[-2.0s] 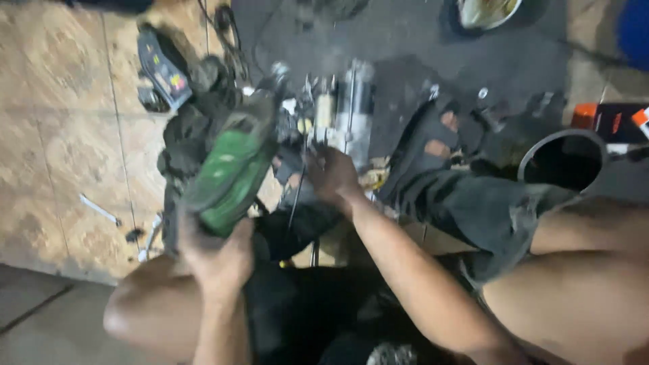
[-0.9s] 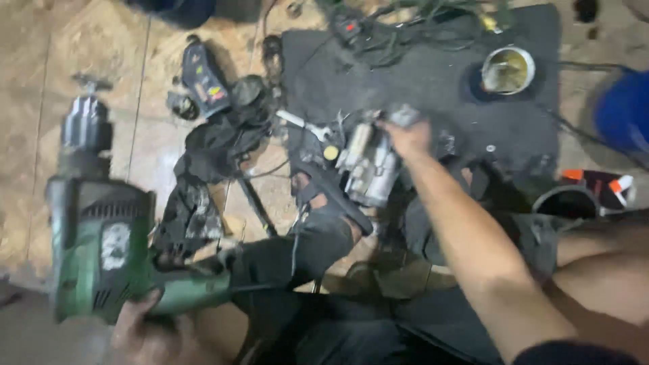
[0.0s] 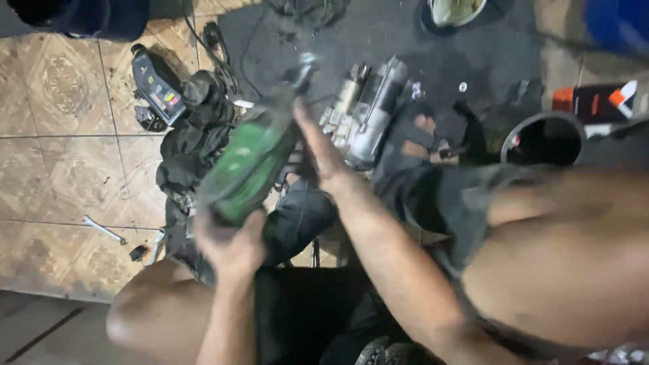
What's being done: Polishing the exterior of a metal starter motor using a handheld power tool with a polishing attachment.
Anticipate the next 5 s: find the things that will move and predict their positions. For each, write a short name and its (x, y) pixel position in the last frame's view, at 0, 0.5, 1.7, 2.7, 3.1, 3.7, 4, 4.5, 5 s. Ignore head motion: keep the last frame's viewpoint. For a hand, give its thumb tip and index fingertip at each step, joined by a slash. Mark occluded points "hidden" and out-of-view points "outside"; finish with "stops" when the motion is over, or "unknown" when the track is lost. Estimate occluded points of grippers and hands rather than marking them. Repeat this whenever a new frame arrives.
green corded drill with polishing attachment: (251, 157) (288, 150) (289, 133) (284, 127) (279, 131) (276, 139) (275, 142) stops
left hand: (264, 216)/(227, 189) (309, 185)/(275, 159) (308, 148)/(278, 141) (298, 150)/(275, 142) (289, 152)/(269, 151) (283, 157)/(265, 152) (286, 165)/(264, 158) (286, 156)/(268, 162) (288, 162)/(268, 161)
right hand: (291, 99)/(281, 125) (298, 113)/(296, 125) (289, 101)/(293, 117) (279, 91)/(285, 109) (276, 96)/(279, 114) (270, 104)/(286, 122) (269, 108)/(288, 127) (279, 115)/(295, 132) (276, 117)/(299, 134)

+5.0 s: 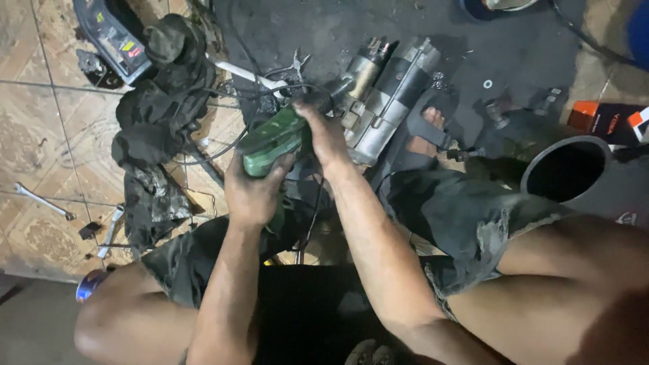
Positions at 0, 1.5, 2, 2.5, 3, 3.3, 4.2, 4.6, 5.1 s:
green corded drill with polishing attachment: (282, 134) (293, 124) (306, 115) (307, 117) (312, 121) (316, 118) (304, 129) (290, 131) (297, 130)
left hand: (296, 157)/(270, 149) (310, 151)/(283, 140) (330, 143)/(300, 128) (331, 143)/(302, 131) (335, 144)/(297, 124) (337, 143)/(299, 123) (327, 154)/(289, 133) (318, 158)/(287, 144) (326, 157)/(294, 144)
right hand: (286, 103)/(306, 116) (301, 90)/(312, 105) (322, 80)/(321, 100) (317, 81)/(330, 95) (320, 83)/(320, 98) (329, 82)/(327, 101) (320, 96)/(318, 102) (299, 96)/(315, 115) (308, 94)/(317, 112)

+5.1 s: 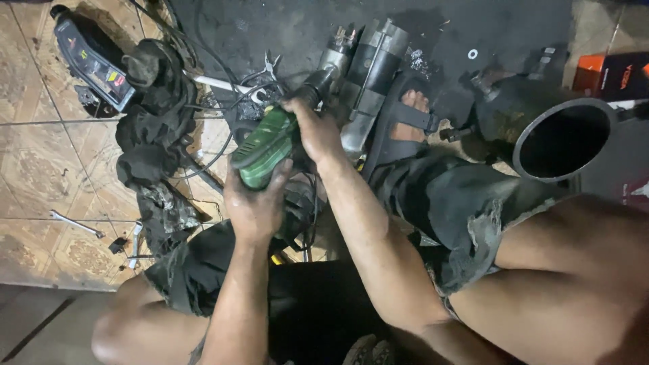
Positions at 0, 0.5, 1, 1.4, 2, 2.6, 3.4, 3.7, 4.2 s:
green corded drill with polishing attachment: (271, 139) (264, 140) (273, 139) (273, 155) (272, 141) (275, 142) (277, 143) (279, 136) (279, 124)
left hand: (300, 163)/(267, 155) (291, 164)/(255, 156) (301, 167)/(257, 152) (309, 192)/(261, 153) (296, 177)/(262, 140) (299, 174)/(263, 137) (300, 173)/(266, 149) (303, 165)/(266, 134) (304, 155)/(267, 121)
right hand: (272, 101)/(296, 113) (271, 102)/(292, 118) (272, 99)/(294, 115) (271, 120)/(272, 121) (260, 102)/(277, 120) (268, 100)/(281, 120) (276, 102)/(281, 119) (272, 93)/(282, 110) (283, 89)/(278, 98)

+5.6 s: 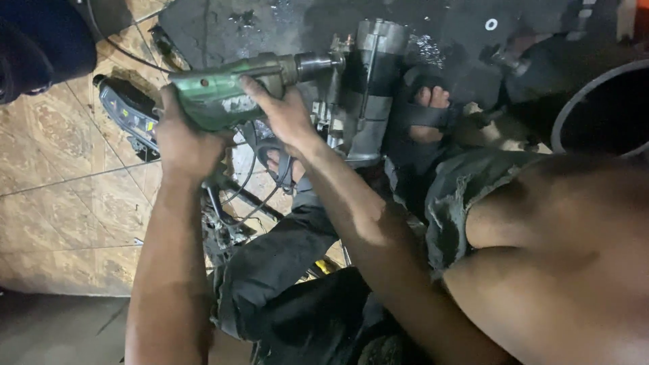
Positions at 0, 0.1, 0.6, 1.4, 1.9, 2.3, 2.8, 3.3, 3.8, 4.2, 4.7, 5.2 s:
green corded drill with polishing attachment: (231, 91) (231, 87) (230, 85) (228, 90) (220, 88) (226, 90) (225, 89) (219, 80) (225, 85) (225, 98) (253, 131) (275, 129)
left hand: (233, 133)/(186, 90) (227, 125)/(186, 83) (216, 121)/(180, 78) (217, 122)/(184, 86) (210, 118)/(173, 85) (217, 117)/(178, 82) (215, 114)/(184, 84) (216, 114)/(181, 85) (219, 113)/(186, 84) (219, 129)/(178, 102) (276, 169)/(215, 143) (291, 167)/(250, 135)
right hand: (240, 82)/(251, 94) (233, 70)/(256, 81) (247, 79)/(246, 87) (237, 79)/(241, 90) (244, 87)/(240, 100) (250, 84)/(243, 86) (247, 85)/(240, 85) (241, 79)/(234, 75) (239, 74)/(239, 76) (238, 91)/(236, 93) (273, 94)/(259, 96) (296, 93)/(278, 93)

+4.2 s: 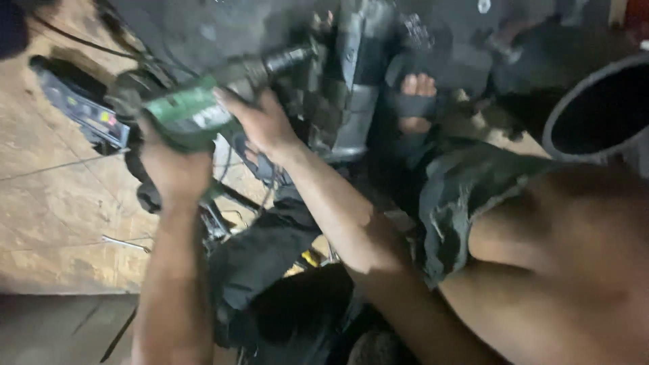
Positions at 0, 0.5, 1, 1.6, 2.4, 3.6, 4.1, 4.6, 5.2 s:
green corded drill with polishing attachment: (205, 106) (238, 148) (262, 143) (206, 157) (205, 97) (211, 85) (211, 95) (215, 116) (212, 106)
left hand: (200, 140)/(154, 112) (265, 189)/(196, 163) (281, 185)/(235, 155) (228, 194)/(162, 163) (191, 144)/(162, 90) (207, 127)/(163, 75) (211, 131)/(163, 90) (218, 147)/(172, 115) (221, 147)/(172, 116)
right hand: (220, 102)/(217, 102) (258, 110)/(243, 107) (282, 102)/(263, 99) (197, 141)/(220, 139) (223, 94)/(247, 127) (230, 88)/(229, 96) (205, 82)/(224, 89) (226, 109)/(225, 102) (199, 92)/(220, 99)

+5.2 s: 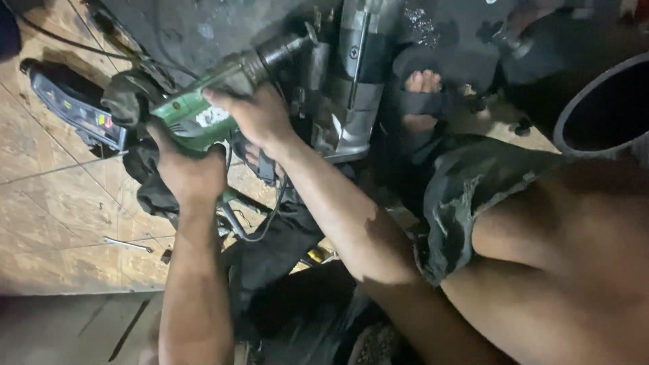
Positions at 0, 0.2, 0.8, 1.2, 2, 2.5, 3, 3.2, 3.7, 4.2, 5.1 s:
green corded drill with polishing attachment: (206, 106) (212, 127) (221, 143) (213, 135) (199, 92) (191, 92) (187, 91) (184, 101) (195, 81) (211, 150) (218, 151)
left hand: (217, 147)/(165, 117) (220, 162)/(168, 136) (230, 179)/(173, 155) (212, 178)/(161, 147) (167, 140)/(129, 78) (162, 132)/(125, 74) (163, 124)/(118, 68) (169, 130)/(119, 78) (180, 120)/(133, 73) (220, 187)/(156, 165) (220, 198)/(159, 175)
right hand: (192, 94)/(215, 99) (202, 108)/(223, 110) (193, 120)/(236, 123) (201, 120)/(229, 127) (229, 97)/(225, 97) (218, 88)/(237, 135) (216, 89)/(209, 118) (215, 96)/(217, 135) (216, 72)/(230, 105) (241, 112)/(231, 122) (250, 112)/(237, 109)

